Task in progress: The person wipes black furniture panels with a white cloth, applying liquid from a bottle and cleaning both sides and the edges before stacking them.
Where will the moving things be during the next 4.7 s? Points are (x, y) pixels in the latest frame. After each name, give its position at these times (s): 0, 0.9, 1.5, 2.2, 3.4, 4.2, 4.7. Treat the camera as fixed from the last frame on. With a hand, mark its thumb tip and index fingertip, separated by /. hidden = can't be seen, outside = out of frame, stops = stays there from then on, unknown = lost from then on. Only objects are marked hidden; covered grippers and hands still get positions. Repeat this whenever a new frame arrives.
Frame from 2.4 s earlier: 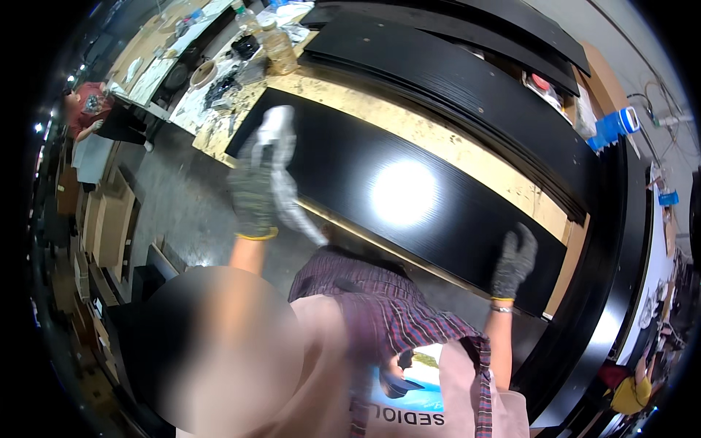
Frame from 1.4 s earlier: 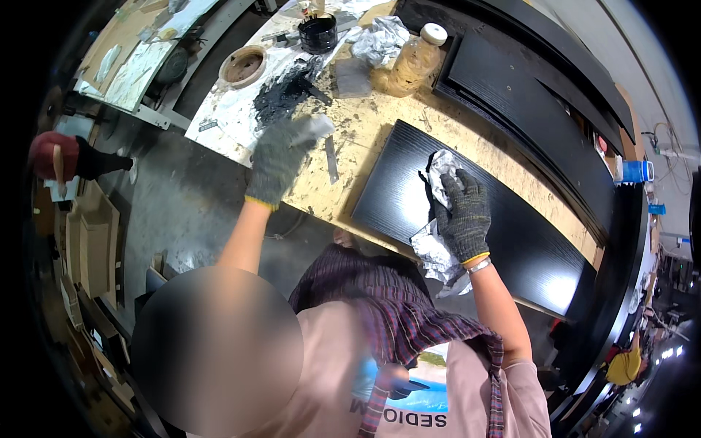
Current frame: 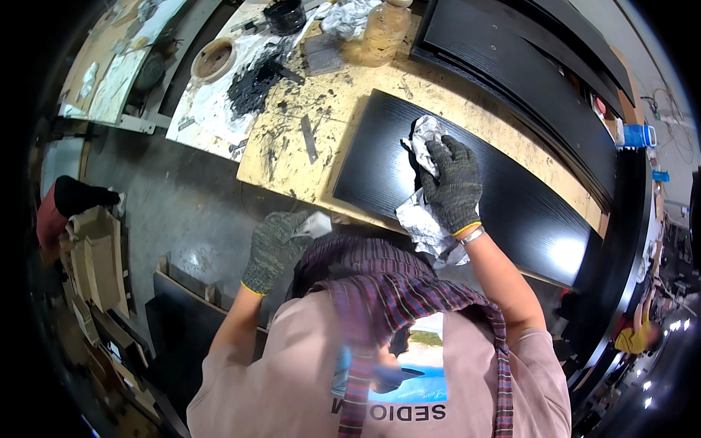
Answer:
stained white cloth: (427, 197) (424, 196) (419, 189) (256, 251) (284, 233) (294, 201) (430, 192)
small gray sanding block: (313, 226) (450, 179) (449, 162) (342, 185) (413, 83) (488, 135) (528, 167)
left hand: (311, 235)/(307, 213) (437, 197)/(443, 181) (418, 198)/(417, 176) (226, 265)/(219, 257) (270, 234)/(253, 217) (295, 190)/(290, 162) (428, 200)/(430, 151)
right hand: (425, 172)/(431, 143) (486, 195)/(489, 150) (458, 171)/(456, 145) (359, 191)/(340, 169) (413, 92)/(420, 73) (484, 140)/(490, 132) (524, 169)/(529, 159)

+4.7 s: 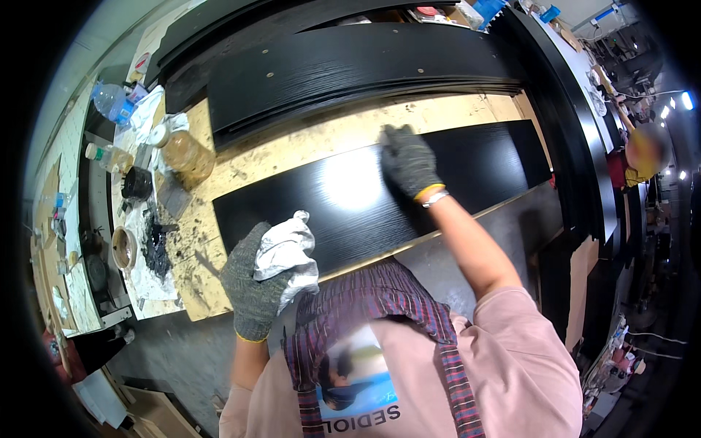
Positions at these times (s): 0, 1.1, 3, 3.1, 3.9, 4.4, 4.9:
stained white cloth: (287, 255) (360, 199) (356, 197) (355, 202) (202, 304) (175, 324) (185, 332)
small gray sanding block: (388, 137) (532, 119) (491, 216) (494, 216) (368, 256) (265, 292) (334, 264)
left hand: (289, 263)/(262, 226) (368, 186)/(361, 156) (361, 181)/(351, 154) (362, 180)/(353, 153) (162, 304)/(164, 288) (139, 325)/(140, 310) (147, 328)/(152, 316)
right hand: (384, 143)/(385, 128) (531, 119)/(530, 112) (494, 222)/(496, 211) (496, 222)/(502, 208) (368, 268)/(378, 247) (270, 303)/(269, 290) (333, 273)/(341, 256)

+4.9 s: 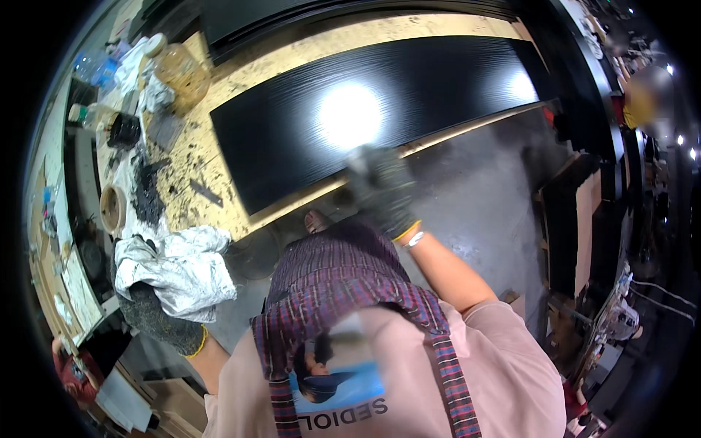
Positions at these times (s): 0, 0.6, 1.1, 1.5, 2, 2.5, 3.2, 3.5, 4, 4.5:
stained white cloth: (181, 268) (256, 216) (255, 250) (220, 328) (218, 231) (382, 184) (328, 182) (435, 161) (436, 139) (541, 114)
small gray sanding block: (357, 162) (514, 121) (348, 79) (166, 179) stops
left hand: (134, 269)/(140, 253) (210, 206)/(200, 172) (236, 254)/(208, 223) (206, 329)/(185, 315) (190, 236)/(174, 217) (308, 175)/(316, 170) (229, 107)/(240, 102) (236, 125)/(244, 118) (378, 92)/(374, 74) (355, 96)/(361, 77)
right hand: (357, 173)/(365, 151) (509, 121)/(522, 118) (343, 81)/(348, 62) (173, 179)/(160, 170) (256, 232)/(249, 221) (465, 147)/(456, 130) (276, 202)/(274, 173) (450, 120)/(451, 110) (443, 113)/(450, 109) (548, 105)/(552, 106)

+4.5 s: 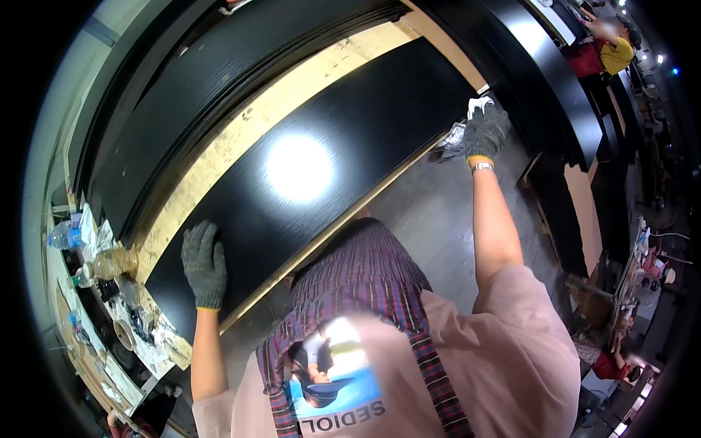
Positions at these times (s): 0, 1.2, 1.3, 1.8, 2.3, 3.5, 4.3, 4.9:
stained white cloth: (462, 129) (421, 113) (435, 104) (416, 99) (287, 205) (240, 245) (140, 263) (255, 156)
left hand: (216, 245)/(211, 225) (206, 253)/(201, 232) (206, 251)/(202, 230) (214, 234)/(201, 215) (268, 190)/(242, 167) (247, 274)/(231, 254) (145, 266)/(140, 264) (248, 178)/(241, 165)
right hand: (467, 113)/(476, 110) (383, 64)/(388, 60) (420, 44)/(425, 43) (369, 86)/(362, 74) (339, 123)/(336, 110) (340, 221)/(308, 188) (339, 222)/(301, 187) (327, 226)/(302, 205)

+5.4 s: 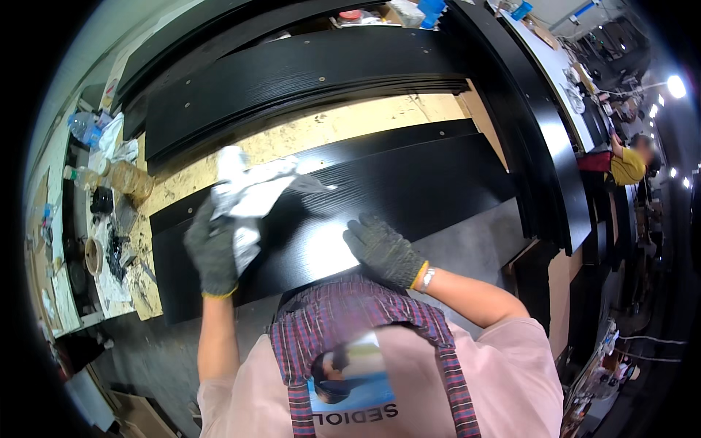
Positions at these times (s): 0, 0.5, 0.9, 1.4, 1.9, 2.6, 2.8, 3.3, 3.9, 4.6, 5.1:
stained white cloth: (248, 197) (158, 267) (282, 262) (342, 237) (300, 114) (318, 116) (381, 199) (480, 80) (478, 99) (430, 137) (488, 147)
long black furniture panel: (340, 221) (314, 199) (322, 196) (395, 204) (432, 188) (439, 193) (442, 201) (519, 139) (510, 115) (506, 138) (506, 138)
left hand: (222, 219)/(213, 195) (174, 292)/(151, 283) (284, 265)/(290, 260) (345, 254)/(355, 248) (320, 148)/(304, 110) (315, 104)/(320, 110) (383, 175)/(389, 176) (483, 66)/(487, 69) (484, 99)/(478, 96) (436, 137)/(432, 133) (496, 145)/(489, 140)
right hand: (362, 251)/(349, 233) (354, 166)/(359, 155) (373, 167)/(377, 163) (468, 234)/(464, 221) (512, 224)/(508, 220) (510, 247)/(507, 232) (515, 242)/(512, 226) (563, 146)/(560, 138) (554, 114)/(554, 117) (584, 220)/(581, 210) (585, 232)/(581, 224)

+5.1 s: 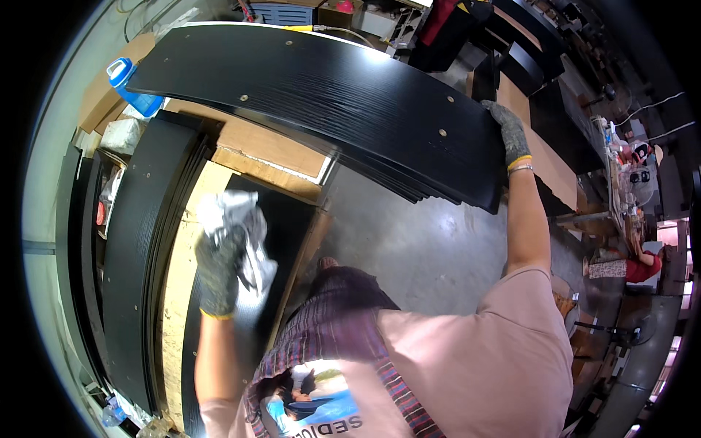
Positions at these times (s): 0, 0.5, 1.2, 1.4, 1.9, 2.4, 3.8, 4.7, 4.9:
stained white cloth: (239, 235) (490, 197) (175, 277) (271, 221) (242, 193) outside (203, 398) (224, 339) (225, 335)
long black furniture panel: (323, 93) (323, 82) (312, 76) stops
left hand: (240, 227)/(239, 216) (474, 220)/(487, 204) (193, 272)/(181, 256) (290, 243)/(278, 223) (259, 218)/(248, 194) outside (225, 388)/(216, 383) outside outside
right hand: (493, 111)/(483, 104) (486, 103)/(483, 96) (257, 191)/(259, 178) (282, 198)/(288, 190) (289, 193)/(290, 189) (309, 171)/(304, 160) (302, 158)/(301, 147) (226, 343)/(216, 336) (226, 338)/(218, 329)

